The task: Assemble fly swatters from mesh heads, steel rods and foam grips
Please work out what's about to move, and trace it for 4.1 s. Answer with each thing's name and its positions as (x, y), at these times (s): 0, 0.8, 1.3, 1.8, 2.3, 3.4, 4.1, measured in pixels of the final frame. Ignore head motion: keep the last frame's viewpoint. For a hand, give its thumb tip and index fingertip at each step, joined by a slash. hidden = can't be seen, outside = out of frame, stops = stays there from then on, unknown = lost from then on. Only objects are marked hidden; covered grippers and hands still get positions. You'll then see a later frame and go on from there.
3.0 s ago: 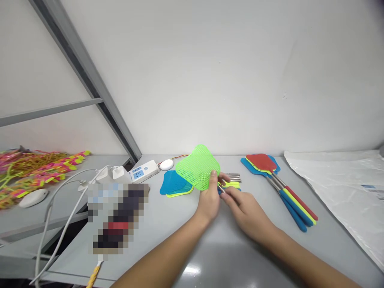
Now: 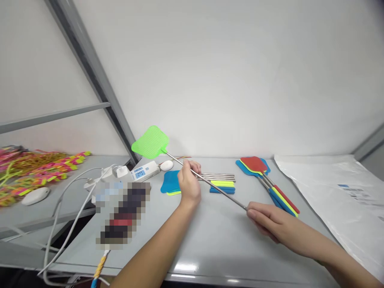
green fly swatter: (201, 178) (197, 175) (186, 162) (185, 159) (146, 158) (160, 138) (182, 159)
left hand: (186, 159)/(196, 172) (170, 154)/(177, 164) (168, 147)/(180, 158) (166, 144)/(179, 154) (214, 180)/(222, 193) (231, 190)/(234, 206) (197, 166)/(207, 177)
right hand: (250, 211)/(263, 228) (297, 231)/(298, 233) (301, 220)/(299, 222) (307, 219)/(307, 222) (256, 210)/(256, 212) (247, 218)/(253, 230) (253, 214)/(261, 228)

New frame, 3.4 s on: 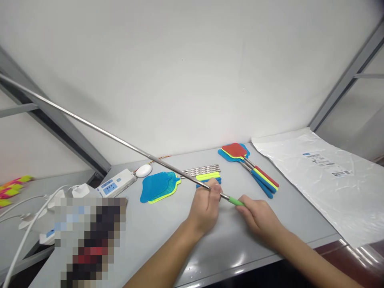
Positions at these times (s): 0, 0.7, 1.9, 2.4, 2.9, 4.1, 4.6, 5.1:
green fly swatter: (120, 142) (156, 162) (192, 175) (189, 179) (207, 189) (248, 162) (249, 161) (254, 161)
left hand: (215, 184)/(222, 199) (175, 166)/(189, 176) (205, 176)/(219, 191) (167, 166)/(183, 160) (218, 190)/(227, 178) (224, 191)/(224, 202) (212, 181)/(213, 193) (199, 174)/(196, 187)
right hand: (236, 207)/(243, 216) (240, 201)/(250, 212) (238, 204)/(247, 214) (237, 205)/(242, 214) (235, 208)/(243, 218) (265, 173)/(264, 178) (258, 167)/(261, 174) (260, 164)/(265, 171)

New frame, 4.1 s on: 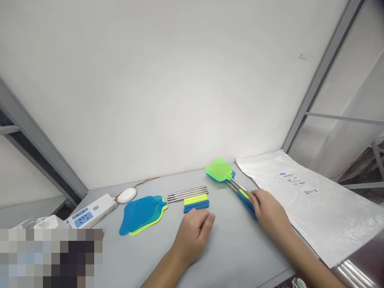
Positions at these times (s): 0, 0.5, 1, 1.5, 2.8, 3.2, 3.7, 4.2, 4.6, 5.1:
green fly swatter: (235, 184) (236, 182) (240, 182) (244, 183) stops
blue mesh swatter head: (142, 214) (142, 214) (142, 214) (145, 219) (168, 261) (180, 257) stops
telescopic steel rod: (187, 190) (187, 190) (187, 190) (187, 190) (187, 190) (188, 190) (190, 191) (192, 190) (200, 172) (234, 177)
blue foam grip: (197, 208) (197, 208) (197, 208) (197, 208) (197, 208) (197, 208) (201, 210) (202, 216) (202, 214) (178, 202)
left hand: (211, 216)/(211, 229) (200, 206)/(201, 219) (187, 199)/(184, 213) (155, 200)/(155, 199) (189, 212)/(187, 219) (201, 222)/(197, 230) (195, 212)/(195, 216) (196, 218)/(191, 216) (197, 218)/(195, 216) (171, 194)/(172, 197)
right hand: (249, 195)/(249, 200) (243, 189)/(247, 196) (245, 186)/(250, 192) (203, 195)/(207, 197) (202, 194)/(200, 194) (204, 188)/(202, 187) (205, 189)/(206, 190) (205, 188)/(205, 192) (214, 172)/(212, 172) (232, 180)/(232, 177)

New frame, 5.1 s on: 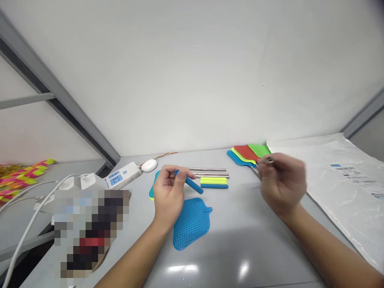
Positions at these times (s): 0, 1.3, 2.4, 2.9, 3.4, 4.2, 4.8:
telescopic steel rod: (269, 161) (251, 172) (231, 176) (227, 183) (250, 188) (249, 178) (239, 188)
blue foam grip: (190, 182) (217, 193) (207, 193) (213, 192) (242, 199) stops
left hand: (184, 171)/(185, 173) (219, 194)/(217, 198) (215, 192)/(209, 201) (222, 198)/(219, 189) (227, 206)/(227, 197) (228, 208)/(226, 202) (228, 210)/(224, 201)
right hand: (264, 164)/(265, 160) (229, 187)/(219, 189) (257, 154)/(243, 165) (243, 169)/(230, 179) (268, 167)/(257, 184) (253, 166)/(250, 181) (247, 177)/(244, 192)

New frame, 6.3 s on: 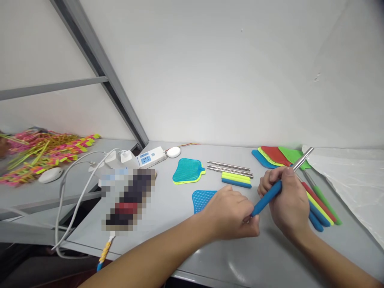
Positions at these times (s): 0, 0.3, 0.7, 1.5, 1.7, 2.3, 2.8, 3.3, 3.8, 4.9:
blue mesh swatter head: (204, 202) (204, 202) (204, 202) (213, 222) (211, 214) (206, 213) (203, 211) (203, 209) (203, 205) (210, 175)
telescopic steel rod: (296, 166) (296, 165) (296, 161) (247, 200) (246, 196) (242, 195) (242, 193) (241, 195) (239, 193) (248, 181)
left hand: (252, 219)/(243, 221) (254, 217)/(242, 220) (258, 222)/(237, 214) (232, 184)/(225, 189) (227, 179)/(221, 184) (226, 181)/(220, 188) (226, 178)/(219, 188) (225, 176)/(218, 186) (224, 171)/(217, 178) (222, 167)/(221, 166)
right hand: (286, 171)/(273, 182) (287, 171)/(274, 184) (288, 167)/(277, 183) (249, 199)/(260, 206) (250, 195)/(260, 201) (247, 193)/(260, 201) (245, 195)/(257, 194) (244, 197)/(258, 198) (239, 195)/(252, 197) (252, 182)/(266, 187)

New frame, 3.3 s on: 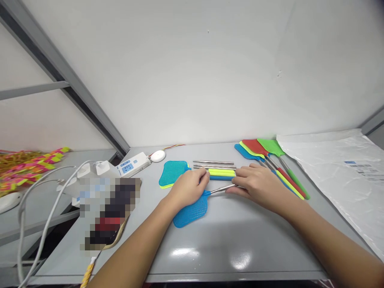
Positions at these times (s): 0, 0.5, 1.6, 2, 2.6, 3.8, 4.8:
blue mesh swatter head: (191, 210) (191, 205) (195, 173) (190, 168) (181, 153) (129, 164) (95, 165)
telescopic steel rod: (226, 189) (224, 187) (231, 175) (226, 171) (222, 165) (202, 169) (188, 170)
left hand: (210, 174)/(205, 184) (207, 169)/(202, 176) (205, 165)/(205, 164) (195, 161)/(195, 158) (184, 153)/(202, 154) (179, 156)/(197, 166) (185, 159)/(189, 180)
right hand: (229, 190)/(241, 189) (224, 190)/(236, 190) (234, 175)/(247, 178) (234, 173)/(235, 173) (236, 171)/(235, 171) (233, 175)/(241, 180) (231, 177)/(238, 181)

